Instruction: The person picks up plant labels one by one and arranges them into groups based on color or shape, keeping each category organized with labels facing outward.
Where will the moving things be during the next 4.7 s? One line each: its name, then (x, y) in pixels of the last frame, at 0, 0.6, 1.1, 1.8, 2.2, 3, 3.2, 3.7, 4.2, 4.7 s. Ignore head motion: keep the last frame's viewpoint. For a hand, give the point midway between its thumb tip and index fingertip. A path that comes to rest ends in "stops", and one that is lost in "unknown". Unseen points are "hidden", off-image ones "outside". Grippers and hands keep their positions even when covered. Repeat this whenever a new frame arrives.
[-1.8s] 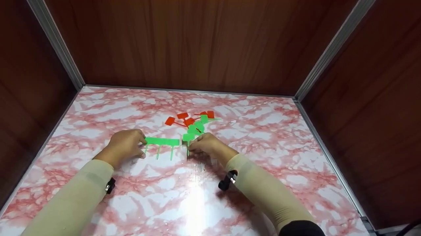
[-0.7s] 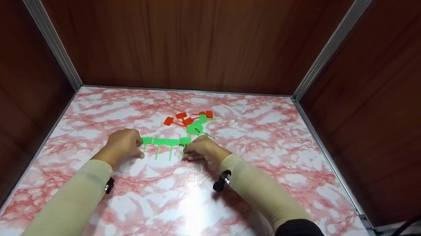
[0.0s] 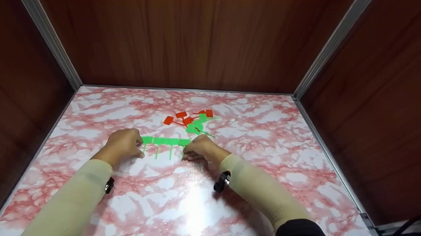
right hand: (186, 150) (187, 150) (187, 150) (198, 137) (209, 128) (214, 132) (213, 132) (207, 130) stops

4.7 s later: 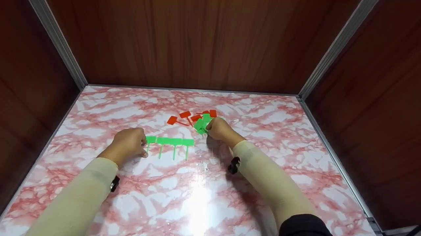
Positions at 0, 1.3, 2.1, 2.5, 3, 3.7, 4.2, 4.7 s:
green plant label: (199, 125) (203, 124) (202, 137) (202, 141) (201, 142) stops
right hand: (212, 130) (210, 132) (206, 145) (206, 148) (204, 150) (203, 152) (203, 152) (208, 145)

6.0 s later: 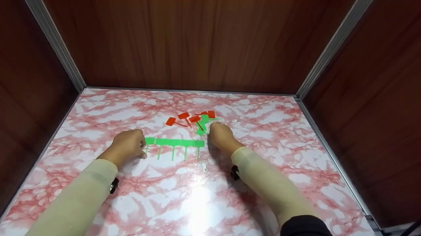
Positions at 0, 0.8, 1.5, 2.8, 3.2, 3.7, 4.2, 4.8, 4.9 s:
green plant label: (200, 132) (201, 132) (203, 132) (211, 130) (213, 135) (213, 142) stops
right hand: (216, 132) (214, 133) (210, 131) (218, 130) (221, 135) (221, 142) stops

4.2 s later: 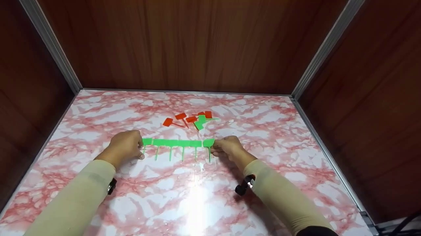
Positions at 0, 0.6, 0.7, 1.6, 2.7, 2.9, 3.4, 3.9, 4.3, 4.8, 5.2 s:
right hand: (217, 143) (217, 144) (217, 144) (217, 144) (218, 122) stops

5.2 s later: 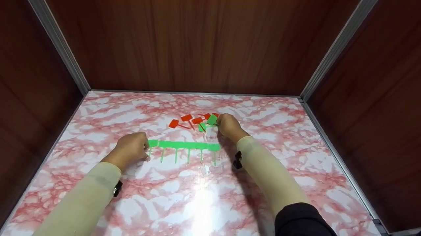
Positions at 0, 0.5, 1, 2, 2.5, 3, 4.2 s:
green plant label: (212, 120) (218, 117) (222, 119) (227, 137) (227, 142) (228, 146) (226, 148)
right hand: (221, 124) (224, 123) (225, 125) (231, 141) (231, 147) (232, 151) (232, 154)

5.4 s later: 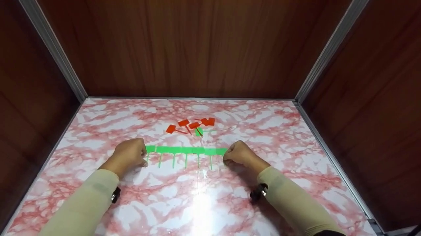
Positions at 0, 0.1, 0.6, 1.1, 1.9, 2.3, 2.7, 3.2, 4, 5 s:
green plant label: (199, 132) (199, 132) (199, 132) (199, 132) (199, 132) (199, 131) (200, 131) (205, 130) (218, 129) (236, 143)
right hand: (228, 158) (228, 156) (218, 136) (207, 127) (202, 132) (202, 133) (206, 130) (213, 127) (225, 127) (241, 143)

